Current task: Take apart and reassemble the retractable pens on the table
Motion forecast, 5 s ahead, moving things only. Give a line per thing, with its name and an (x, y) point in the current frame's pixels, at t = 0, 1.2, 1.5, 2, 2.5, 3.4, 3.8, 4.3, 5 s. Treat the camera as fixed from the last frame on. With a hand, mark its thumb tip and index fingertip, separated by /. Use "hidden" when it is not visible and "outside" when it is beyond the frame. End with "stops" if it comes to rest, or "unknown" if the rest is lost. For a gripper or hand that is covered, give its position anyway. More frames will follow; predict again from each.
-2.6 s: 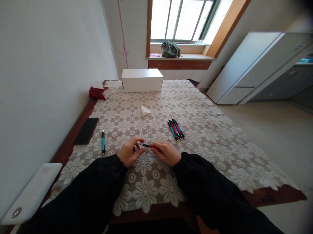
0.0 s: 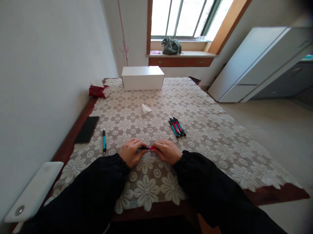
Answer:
red pen barrel: (154, 148) (154, 148) (154, 148) (156, 144) (158, 142) (156, 143) stops
left hand: (147, 150)/(146, 150) (147, 151)/(147, 148) (147, 151)/(147, 149) (144, 147)/(145, 146) (144, 148)/(145, 147) (144, 148)/(147, 147) (141, 146)/(144, 145) (143, 147)/(145, 145) (143, 149)/(144, 149)
right hand: (151, 150)/(152, 151) (151, 151)/(151, 149) (151, 150)/(151, 149) (154, 145)/(154, 146) (158, 142)/(155, 142) (157, 145)/(155, 147) (158, 143)/(157, 144) (156, 145)/(155, 146) (156, 145)/(155, 148)

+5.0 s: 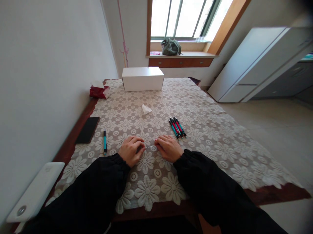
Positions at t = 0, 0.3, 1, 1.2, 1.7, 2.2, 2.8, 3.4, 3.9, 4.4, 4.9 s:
red pen barrel: (156, 143) (157, 141) (158, 140) (158, 140) (159, 142) (158, 142) (159, 143) (159, 142) (159, 141) (161, 141) (164, 139)
thin white ink refill: (150, 146) (152, 146) (154, 148) (156, 149) stops
left hand: (144, 149)/(144, 149) (144, 148)/(144, 149) (144, 149)/(144, 149) (144, 149)/(144, 150) (143, 146)/(145, 147) (97, 127)/(86, 120) (98, 129)/(82, 122) (106, 125)/(101, 120) (136, 149)/(143, 144) (137, 147)/(143, 144) (136, 145)/(142, 144)
right hand: (157, 145)/(156, 148) (158, 143)/(158, 145) (159, 148)/(159, 148) (160, 146)/(160, 147) (159, 141)/(158, 143) (158, 142)/(157, 143) (159, 142)/(157, 143) (159, 142)/(157, 143) (165, 141)/(158, 143) (166, 141)/(159, 143) (168, 138)/(163, 140)

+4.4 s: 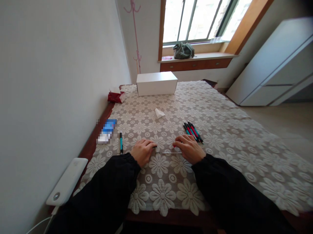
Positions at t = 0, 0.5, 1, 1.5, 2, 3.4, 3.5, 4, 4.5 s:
red pen barrel: (175, 146) (178, 143) (179, 142) (179, 143) (176, 143) (176, 142) (178, 142) (182, 141) (184, 139)
left hand: (151, 150)/(157, 147) (150, 148)/(156, 147) (151, 148)/(156, 146) (150, 148)/(157, 146) (162, 156)/(168, 151) (165, 155)/(167, 143) (164, 154)/(167, 144) (163, 153)/(166, 146) (163, 153)/(166, 148)
right hand: (180, 145)/(174, 147) (183, 142)/(178, 145) (183, 142)/(177, 144) (181, 141)/(177, 143) (177, 144)/(174, 146) (175, 142)/(173, 143) (177, 141)/(176, 140) (181, 139)/(180, 134) (186, 134)/(186, 132)

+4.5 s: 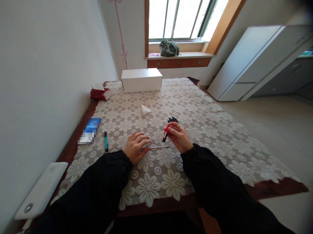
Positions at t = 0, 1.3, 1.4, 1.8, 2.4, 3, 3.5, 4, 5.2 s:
red pen barrel: (166, 133) (164, 136) (165, 134) (165, 136) (165, 135) (164, 134) (169, 132) (164, 134) (157, 143)
thin white ink refill: (159, 147) (159, 147) (159, 147) (159, 147) (159, 147) (157, 148) (150, 134) (149, 134) (150, 142)
left hand: (148, 148)/(151, 143) (143, 150)/(146, 145) (143, 150)/(145, 147) (145, 149)/(147, 146) (149, 150)/(151, 146) (150, 148)/(149, 148) (139, 137)/(140, 137) (137, 135)/(138, 135) (146, 144)/(148, 144)
right hand: (168, 128)/(169, 126) (164, 135)/(162, 132) (164, 135)/(162, 133) (165, 135)/(161, 133) (164, 135)/(159, 133) (164, 134)/(159, 133) (168, 131)/(163, 129) (163, 135)/(159, 131) (156, 145)/(150, 142)

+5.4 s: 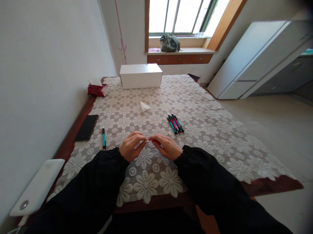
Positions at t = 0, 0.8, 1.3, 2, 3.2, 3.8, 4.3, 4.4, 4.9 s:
red pen barrel: (154, 140) (153, 143) (158, 138) (158, 138) (158, 140) (162, 136) (159, 136) (159, 137) (159, 139)
black pen grip with tip: (136, 139) (136, 139) (136, 139) (136, 139) hidden (137, 139) (140, 134) (141, 136) (143, 137)
thin white ink refill: (148, 140) (149, 142) (153, 135) hidden (150, 140) (156, 134) (152, 136) stops
left hand: (146, 142)/(147, 141) (148, 143)/(146, 141) (141, 147)/(143, 142) (141, 138)/(141, 138) (145, 142)/(147, 141) (136, 141)/(140, 133) (139, 136)/(142, 134) (141, 137)/(143, 135) (142, 139)/(145, 137)
right hand: (154, 143)/(148, 141) (152, 144)/(150, 143) (156, 138)/(153, 138) (156, 140)/(156, 140) (154, 142)/(154, 142) (159, 137)/(160, 138) (157, 139)/(158, 138) stops

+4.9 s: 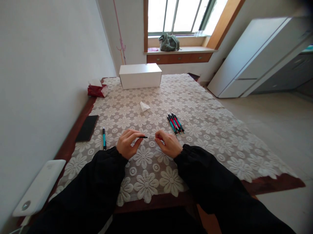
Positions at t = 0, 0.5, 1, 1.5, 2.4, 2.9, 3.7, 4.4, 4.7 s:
left hand: (142, 139)/(145, 137) (141, 138)/(143, 137) (142, 140)/(144, 137) (145, 143)/(147, 140) stops
right hand: (156, 140)/(156, 140) (155, 141)/(156, 140) (155, 141)/(156, 140) (154, 143)/(154, 142) (152, 144)/(151, 142) stops

